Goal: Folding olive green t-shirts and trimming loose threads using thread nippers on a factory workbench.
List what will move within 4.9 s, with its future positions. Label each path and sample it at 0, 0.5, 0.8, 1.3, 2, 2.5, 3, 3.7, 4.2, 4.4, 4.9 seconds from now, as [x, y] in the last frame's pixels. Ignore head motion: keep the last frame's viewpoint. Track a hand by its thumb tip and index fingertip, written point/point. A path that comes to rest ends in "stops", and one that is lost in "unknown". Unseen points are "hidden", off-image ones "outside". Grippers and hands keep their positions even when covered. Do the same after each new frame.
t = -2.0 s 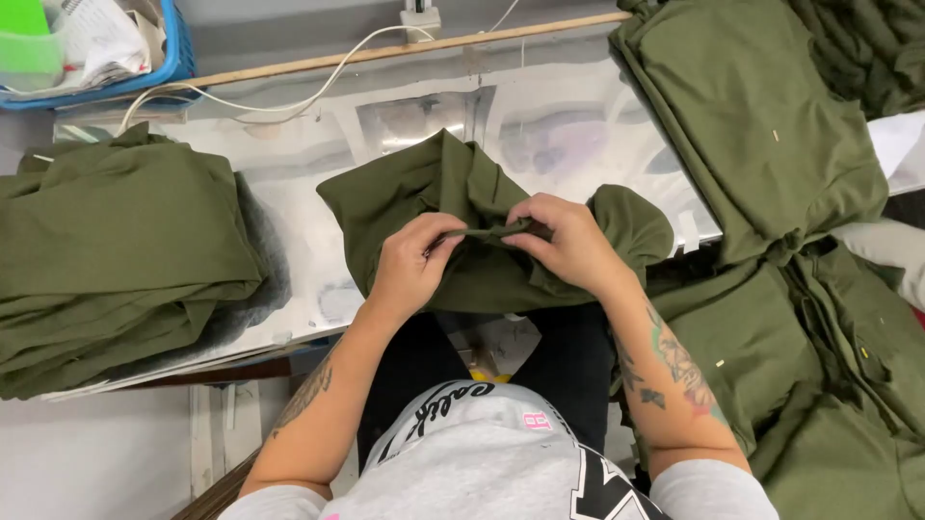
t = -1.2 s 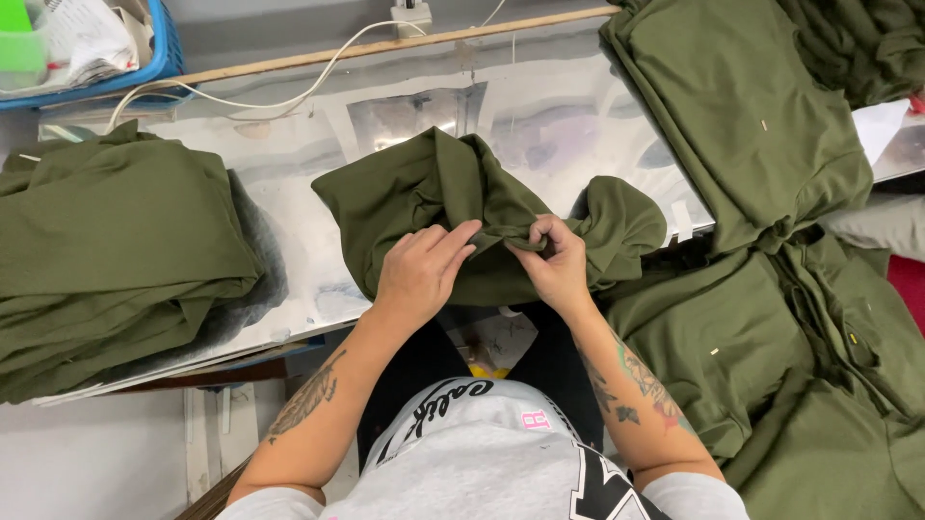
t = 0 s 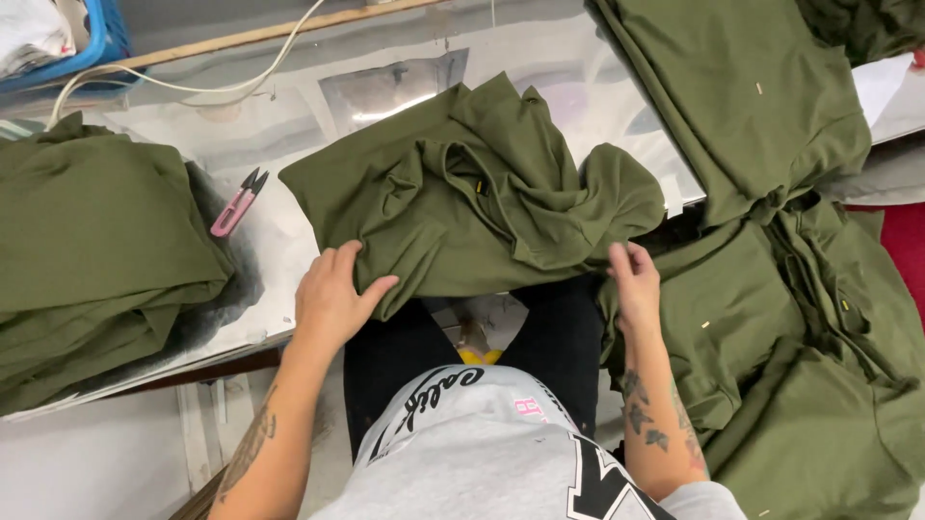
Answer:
olive green t-shirt: [474, 202] [459, 157] [545, 261] [507, 24] [472, 175] [481, 182] [478, 175] [472, 170] [470, 162] stops
left hand: [390, 278]/[358, 249] [354, 188]/[382, 181] [243, 83]/[294, 99] outside [499, 132]/[490, 107] [507, 126]/[509, 111] [522, 126]/[526, 109] [529, 137]/[536, 125] [541, 135]/[548, 114] [541, 132]/[546, 120] [531, 135]/[541, 123]
right hand: [614, 243]/[617, 244] [724, 210]/[721, 180] outside/[900, 123] [847, 51]/[815, 53] [551, 140]/[567, 118] [549, 138]/[560, 123] [551, 134]/[546, 141] [543, 142]/[544, 131] [549, 135]/[546, 124] stops

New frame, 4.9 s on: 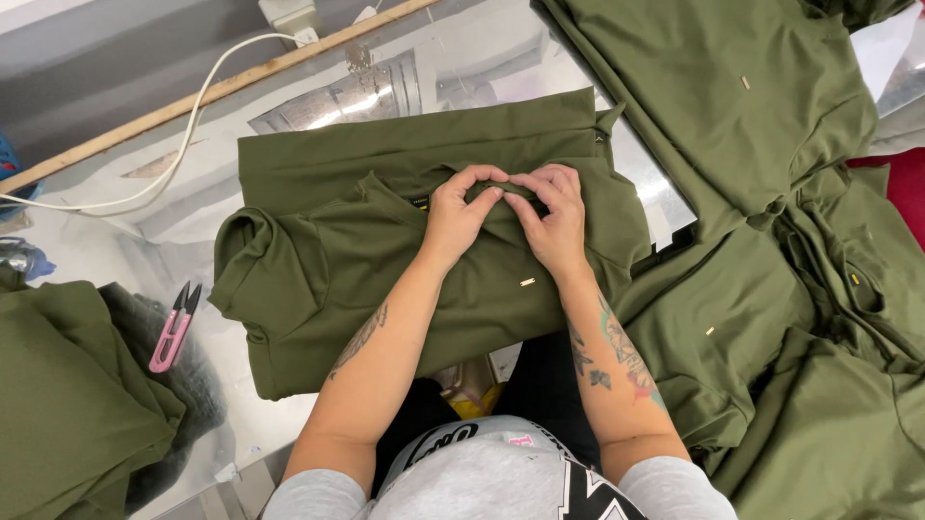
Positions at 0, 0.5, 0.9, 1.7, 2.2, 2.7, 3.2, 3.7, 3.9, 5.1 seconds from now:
left hand: [497, 191]/[505, 177] [504, 192]/[509, 181] [504, 191]/[509, 180] [495, 189]/[504, 173] [503, 195]/[506, 176] [506, 197]/[512, 175] [457, 183]/[456, 155] [358, 204]/[341, 187] [356, 203]/[343, 189] [317, 197]/[320, 194]
right hand: [508, 193]/[511, 178] [514, 192]/[513, 182] [515, 193]/[516, 183] [515, 197]/[528, 177] [518, 189]/[515, 192] [524, 189]/[518, 194] [519, 175]/[517, 175] [514, 134]/[531, 139] [514, 137]/[533, 142] [504, 144]/[512, 158]

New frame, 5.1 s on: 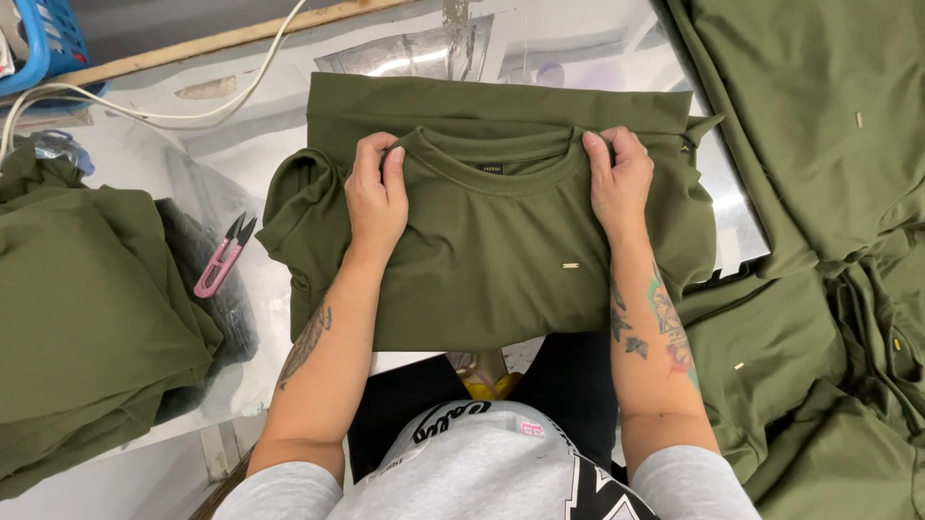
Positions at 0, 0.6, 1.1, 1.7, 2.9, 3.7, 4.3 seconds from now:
left hand: [393, 149]/[396, 147] [393, 149]/[396, 147] [394, 150]/[398, 148] [395, 150]/[398, 147] [400, 150]/[403, 149] [424, 153]/[419, 138] [500, 203]/[495, 188]
right hand: [591, 133]/[594, 148] [605, 131]/[596, 150] [607, 129]/[596, 152] [615, 130]/[600, 159] [615, 127]/[606, 167] [609, 130]/[601, 138] [531, 187]/[530, 187]

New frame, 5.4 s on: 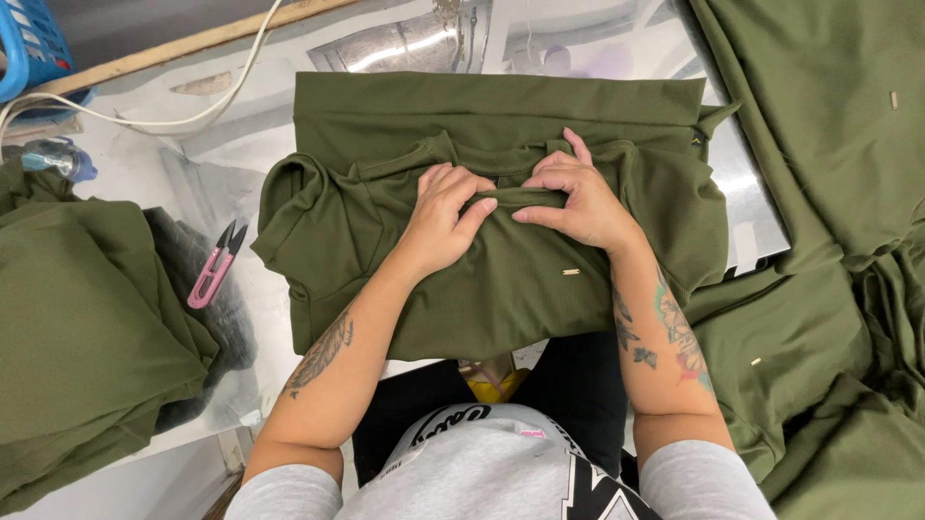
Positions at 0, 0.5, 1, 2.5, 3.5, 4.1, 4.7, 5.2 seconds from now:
olive green t-shirt: [494, 222] [496, 221] [494, 223] [491, 242] [492, 255] [487, 294] [490, 270] [478, 289]
left hand: [493, 200]/[493, 198] [494, 200]/[494, 195] [405, 207]/[419, 196] [396, 308]/[423, 300] [206, 247]/[211, 250] [384, 347]/[374, 317] [333, 228]/[318, 231] [326, 318]/[287, 269]
right hand: [517, 211]/[523, 198] [521, 201]/[523, 191] [597, 200]/[592, 188] [577, 307]/[568, 289] [811, 217]/[768, 196] [696, 290]/[728, 268] [718, 193]/[717, 196] [672, 277]/[712, 238]

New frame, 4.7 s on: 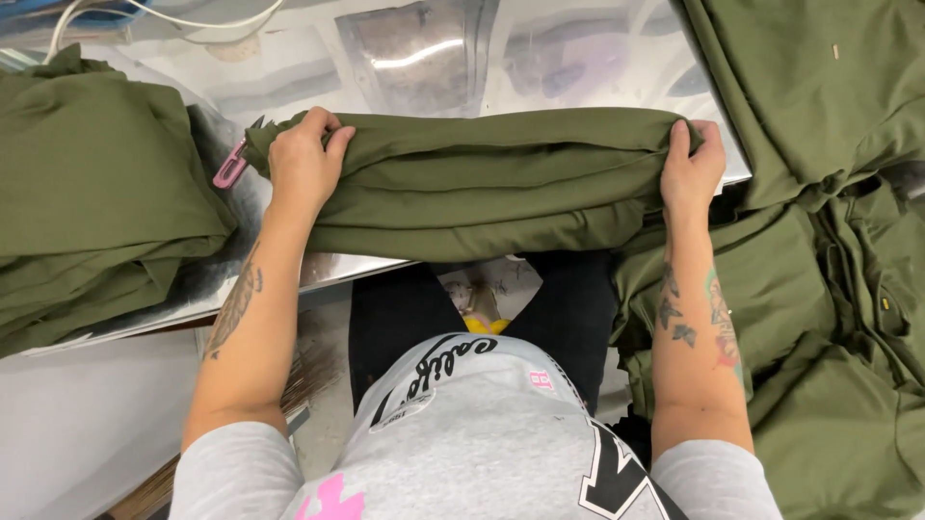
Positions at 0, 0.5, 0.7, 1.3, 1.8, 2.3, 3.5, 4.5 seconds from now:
olive green t-shirt: [484, 182] [473, 187] [475, 183] [473, 136] stops
left hand: [348, 129]/[335, 131] [335, 208]/[305, 158] [306, 127]/[307, 118] [381, 188]/[406, 173] [380, 198]/[408, 199] [390, 200]/[401, 186] [519, 152]/[529, 118] [508, 120]/[506, 143]
right hand: [684, 121]/[684, 127] [642, 186]/[676, 152] [669, 126]/[682, 113] [555, 189]/[554, 179] [562, 191]/[535, 189] [560, 192]/[542, 192] [555, 154]/[560, 131] [546, 148]/[539, 149]

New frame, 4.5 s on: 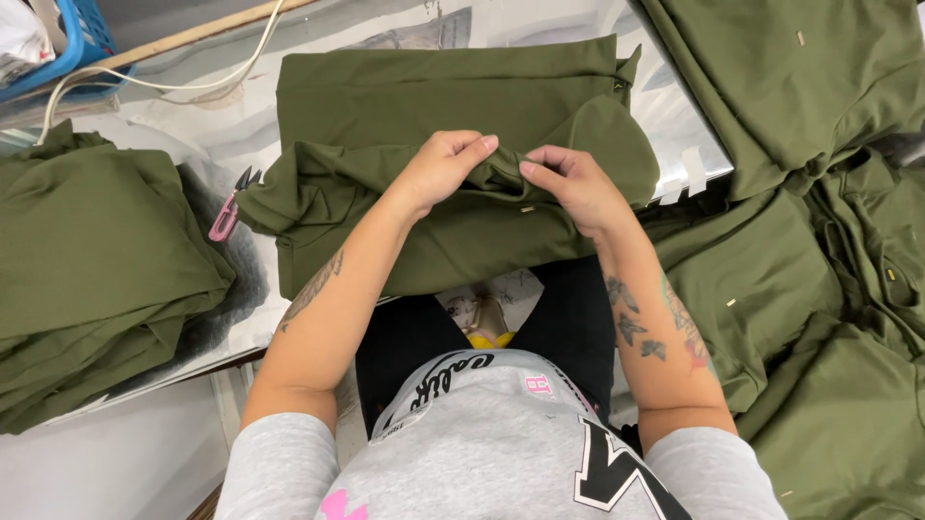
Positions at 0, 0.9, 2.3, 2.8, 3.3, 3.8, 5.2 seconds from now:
pink thread nippers: [230, 211] [240, 198] [461, 234] [462, 229] [460, 230] [462, 223] [208, 188]
left hand: [484, 143]/[485, 166] [247, 204]/[234, 191] [464, 240]/[476, 227] [469, 234]/[481, 215] [465, 232]/[477, 214] [468, 230]/[483, 213] [312, 271]/[298, 270]
right hand: [523, 168]/[517, 169] [516, 206]/[516, 210] [488, 206]/[481, 207] [496, 201]/[484, 201] [494, 199]/[485, 201] [502, 198]/[488, 198] [596, 249]/[616, 216]

